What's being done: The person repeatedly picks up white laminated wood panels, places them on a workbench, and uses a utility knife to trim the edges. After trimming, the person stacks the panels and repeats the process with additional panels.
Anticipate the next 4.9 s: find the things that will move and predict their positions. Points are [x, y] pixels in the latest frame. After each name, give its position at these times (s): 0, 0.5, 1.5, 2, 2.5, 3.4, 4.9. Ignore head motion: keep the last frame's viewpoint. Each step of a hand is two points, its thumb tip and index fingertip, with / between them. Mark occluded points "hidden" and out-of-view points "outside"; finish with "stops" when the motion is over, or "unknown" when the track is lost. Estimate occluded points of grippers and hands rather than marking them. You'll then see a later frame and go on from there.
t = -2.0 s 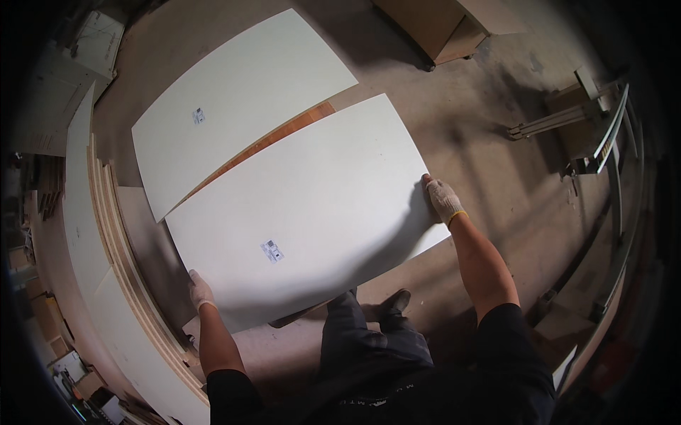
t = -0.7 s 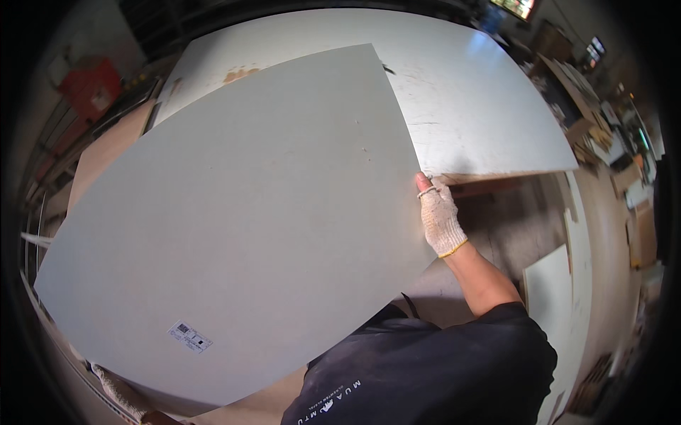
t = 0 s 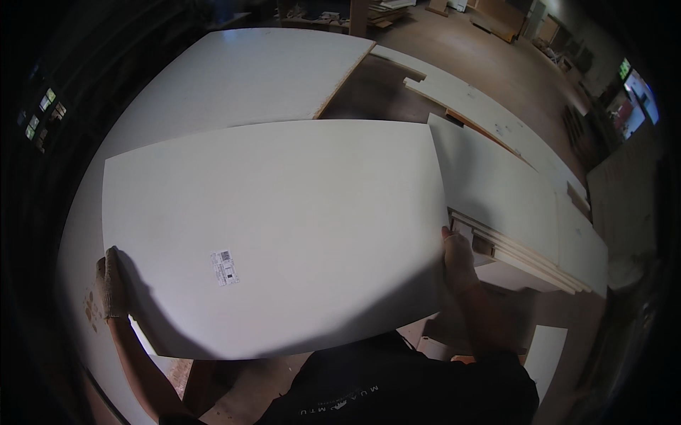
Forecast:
white rectangular laminated panel: [282, 234] [310, 143] [275, 99] [259, 107] [250, 123] [303, 136] [274, 99]
left hand: [107, 246]/[110, 255] [186, 96]/[176, 116] [228, 85]/[215, 85] [239, 94]/[225, 95] [241, 95]/[227, 96] [230, 133]/[220, 128] [211, 146]/[204, 143]
right hand: [443, 228]/[442, 235] [436, 146]/[435, 148] [338, 74]/[337, 78] [319, 96]/[318, 94] [322, 90]/[324, 94] [319, 95]/[322, 97] [316, 319]/[311, 321]

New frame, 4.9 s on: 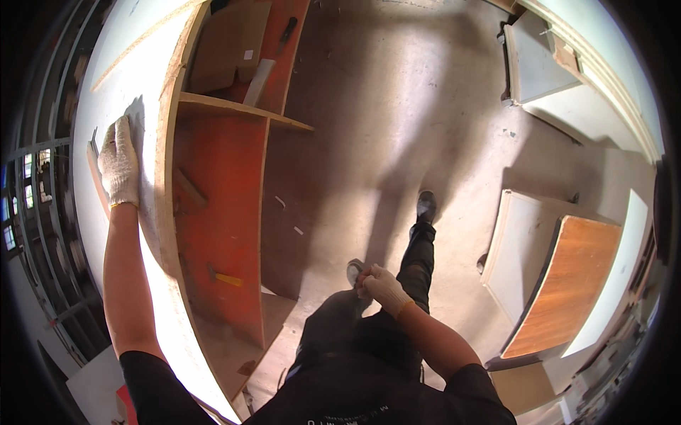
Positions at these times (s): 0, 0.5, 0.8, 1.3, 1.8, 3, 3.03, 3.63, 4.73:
black-handled utility knife: [287, 30] [287, 30] hidden hidden hidden outside outside outside outside
left hand: [120, 125]/[120, 119] [123, 124]/[126, 117] [170, 19]/outside outside outside outside outside outside outside
right hand: [363, 279]/[358, 280] [399, 114]/[398, 113] [330, 45]/[332, 44] outside [319, 5]/[323, 5] outside outside outside outside

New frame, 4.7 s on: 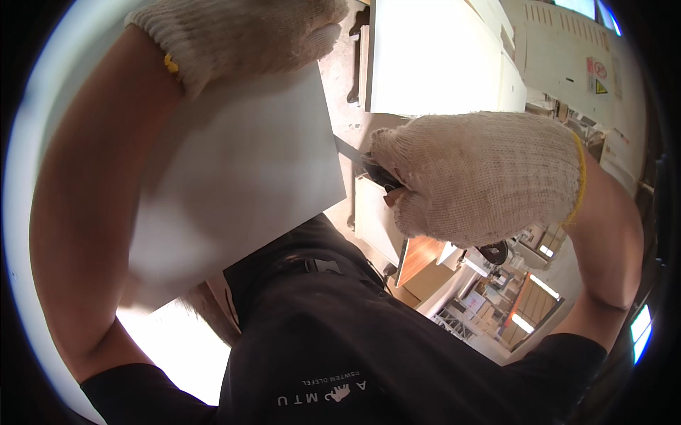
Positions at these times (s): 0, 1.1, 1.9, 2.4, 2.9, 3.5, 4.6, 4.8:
black-handled utility knife: [385, 177] [387, 185] [388, 174] [397, 168] [405, 175] [389, 116] [355, 112] [360, 124]
left hand: [304, 18]/[274, 7] [313, 24]/[278, 21] [290, 19]/[257, 11] [351, 10]/[312, 12] [365, 10]/[320, 8] outside/[340, 0] outside outside
right hand: [406, 198]/[420, 202] [402, 208]/[414, 214] [419, 200]/[410, 192] [430, 192]/[421, 193] [442, 205]/[439, 197] [389, 144]/[374, 125] [358, 127]/[330, 139] [358, 135]/[331, 139]

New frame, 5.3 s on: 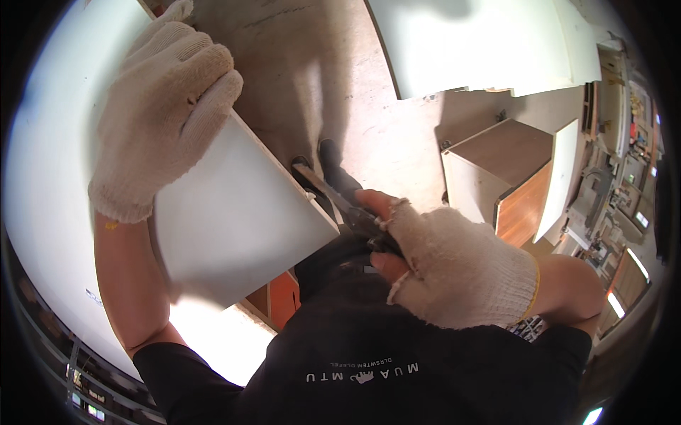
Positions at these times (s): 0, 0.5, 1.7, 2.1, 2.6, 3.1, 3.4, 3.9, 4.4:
black-handled utility knife: [367, 225] [355, 268] [359, 226] [391, 223] [475, 198] [525, 213] [534, 215] [530, 259] [407, 280]
left hand: [221, 72]/[212, 85] [222, 94]/[212, 104] [236, 82]/[223, 95] [256, 63]/[238, 77] [373, 21]/[361, 26] [453, 66]/[417, 35] [535, 93]/[521, 59] [530, 204]/[528, 196] [506, 246]/[506, 240]
right hand: [386, 256]/[374, 192] [365, 316]/[387, 288] [401, 279]/[417, 266] [433, 265]/[438, 246] [515, 262]/[501, 240] [546, 213]/[537, 190] [528, 230]/[525, 219] [526, 263]/[523, 261] [415, 277]/[403, 276]

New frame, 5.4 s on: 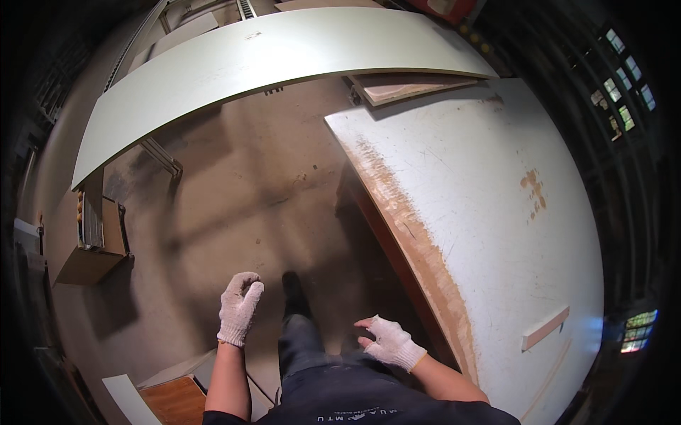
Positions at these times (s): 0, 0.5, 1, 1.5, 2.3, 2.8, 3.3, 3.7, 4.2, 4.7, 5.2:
long white laminated panel: [266, 51] [266, 51] [233, 48] [229, 71] [145, 121] [118, 305] outside outside hidden outside outside
left hand: [259, 287]/[256, 280] [206, 118]/[214, 117] [182, 112]/[200, 116] [182, 90]/[205, 90] [114, 170]/[128, 158] [181, 333]/[181, 321] outside outside outside outside outside
right hand: [362, 341]/[359, 325] [322, 104]/[306, 84] [302, 1]/outside [279, 3]/[294, 9] outside/[234, 12] [114, 92]/[146, 83] [52, 280]/[49, 265] [88, 353]/[89, 326] [133, 409]/[139, 396] [171, 403]/[179, 395] [161, 395]/[171, 391]

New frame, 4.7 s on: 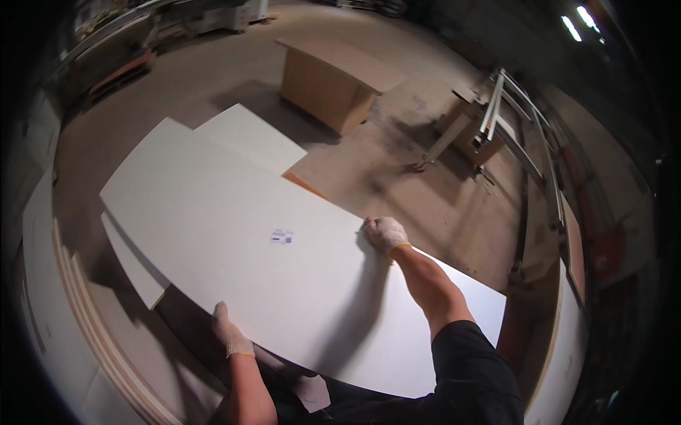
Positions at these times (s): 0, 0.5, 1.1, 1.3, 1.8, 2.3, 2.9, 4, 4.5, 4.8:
long white laminated panel: [282, 271] [278, 247] [205, 288] [73, 322] [73, 322] [73, 322] [73, 322] [73, 322] [73, 322] [291, 345]
small white laminated panel: [43, 276] [43, 276] [43, 276] [43, 276] [57, 307] [95, 340] hidden hidden hidden hidden
left hand: [220, 300]/[230, 291] [205, 262]/[212, 275] [177, 328]/[176, 335] [87, 378]/[85, 381] [68, 381]/[72, 388] outside unknown
right hand: [368, 222]/[372, 231] [349, 203]/[351, 216] [344, 241]/[348, 220] [269, 253]/[267, 232] [86, 327]/[91, 321] [134, 343]/[138, 331] unknown

